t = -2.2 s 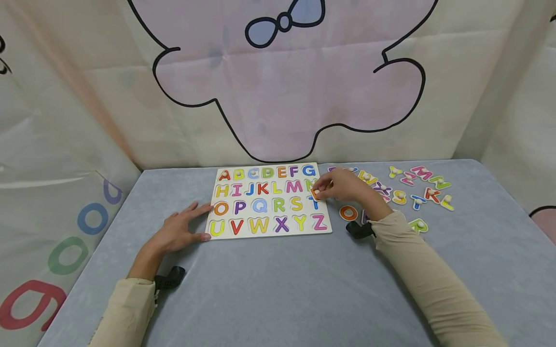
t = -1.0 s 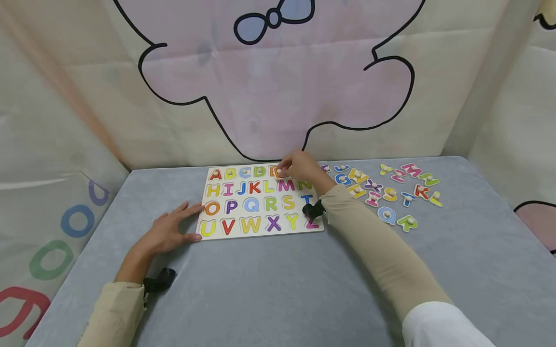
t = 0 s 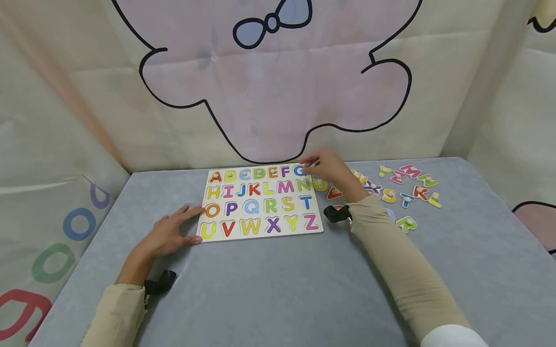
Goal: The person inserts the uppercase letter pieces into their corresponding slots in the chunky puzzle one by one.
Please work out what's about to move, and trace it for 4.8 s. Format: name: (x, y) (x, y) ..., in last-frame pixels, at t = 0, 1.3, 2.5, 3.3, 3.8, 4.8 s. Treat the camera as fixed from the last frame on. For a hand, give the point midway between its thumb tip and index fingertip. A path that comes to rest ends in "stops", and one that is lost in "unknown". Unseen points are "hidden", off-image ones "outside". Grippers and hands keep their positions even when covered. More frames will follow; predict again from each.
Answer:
purple letter F piece: hidden (323, 171) (302, 188) (285, 172) stops
right hand: (305, 166) (329, 170) (307, 187) (289, 172) (306, 164) (345, 181)

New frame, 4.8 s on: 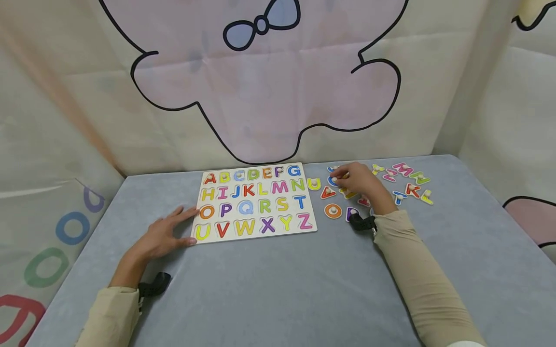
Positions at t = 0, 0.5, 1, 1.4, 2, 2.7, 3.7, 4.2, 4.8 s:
blue letter G piece: (334, 180) (331, 178) (318, 180) (304, 192) (299, 185) (292, 170) stops
right hand: (338, 180) (336, 177) (321, 180) (307, 192) (303, 185) (295, 169) (360, 172) (354, 190) (351, 194)

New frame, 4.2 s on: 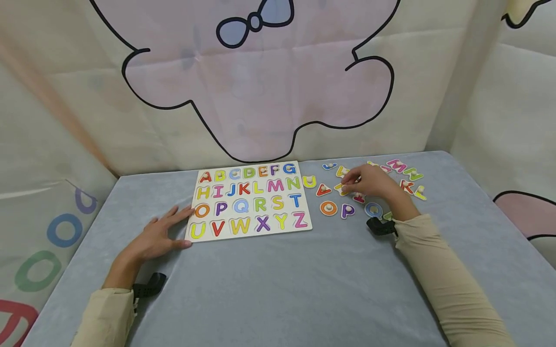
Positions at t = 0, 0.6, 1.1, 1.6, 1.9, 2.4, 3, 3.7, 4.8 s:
yellow letter H piece: (342, 188) (341, 188) (341, 189) (335, 186) (313, 183) (265, 184) (226, 190) (202, 191) (203, 193)
right hand: (348, 187) (346, 192) (346, 191) (340, 188) (319, 185) (268, 185) (228, 190) (203, 193) (286, 186)

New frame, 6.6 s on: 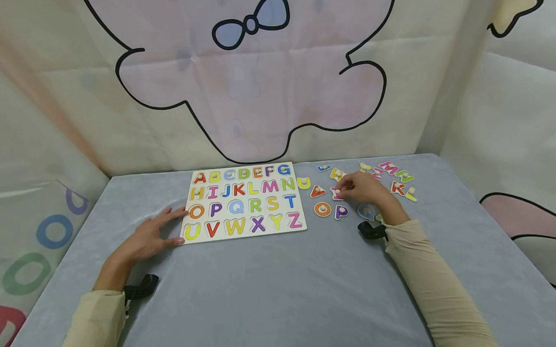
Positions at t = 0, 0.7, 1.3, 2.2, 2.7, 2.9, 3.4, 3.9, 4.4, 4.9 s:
pink letter I piece: (337, 193) (290, 184) (242, 187) (211, 191) stops
blue letter J piece: (324, 168) (324, 168) (324, 168) (324, 168) (324, 168) (323, 168) (321, 167) (318, 171) (305, 172) (231, 189)
right hand: (342, 194) (291, 185) (245, 188) (213, 193) (269, 167) (302, 161) (330, 168) (323, 170) (308, 171) (235, 189)

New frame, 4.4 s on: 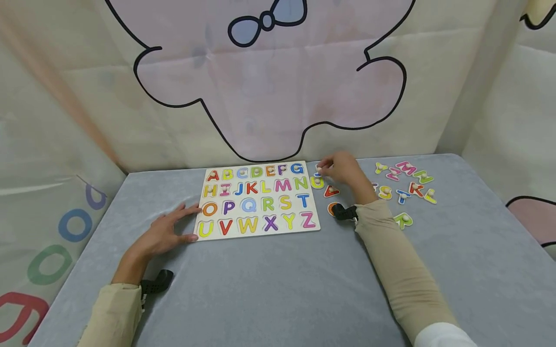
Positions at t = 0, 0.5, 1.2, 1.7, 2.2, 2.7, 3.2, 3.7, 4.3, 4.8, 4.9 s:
blue letter J piece: (319, 172) (244, 187) (239, 189) stops
red letter K piece: (416, 189) (416, 189) (416, 189) (416, 189) (416, 187) (393, 180) (353, 192) (350, 191) (295, 186) (262, 185) (258, 187)
right hand: (322, 171) (248, 187) (286, 186) (389, 170) (420, 186) (395, 181) (357, 193) (354, 193) (297, 186) (263, 187) (259, 188)

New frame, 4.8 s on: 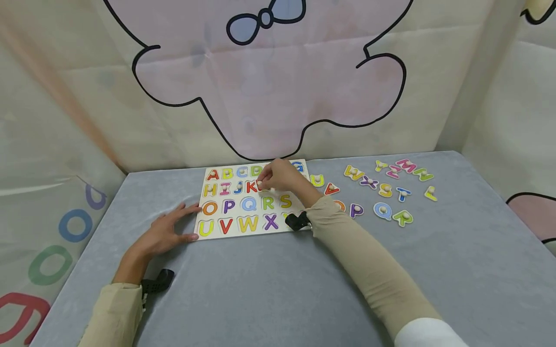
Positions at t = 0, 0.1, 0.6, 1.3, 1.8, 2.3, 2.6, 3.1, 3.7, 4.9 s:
yellow letter L piece: (430, 194) (430, 194) (430, 194) (430, 194) (430, 194) (430, 194) (432, 193) (425, 190) (372, 190) (332, 186)
right hand: (262, 186) (259, 187) (251, 187) (286, 178) (336, 164) (420, 171) (435, 188) (430, 189) (375, 190) (336, 188)

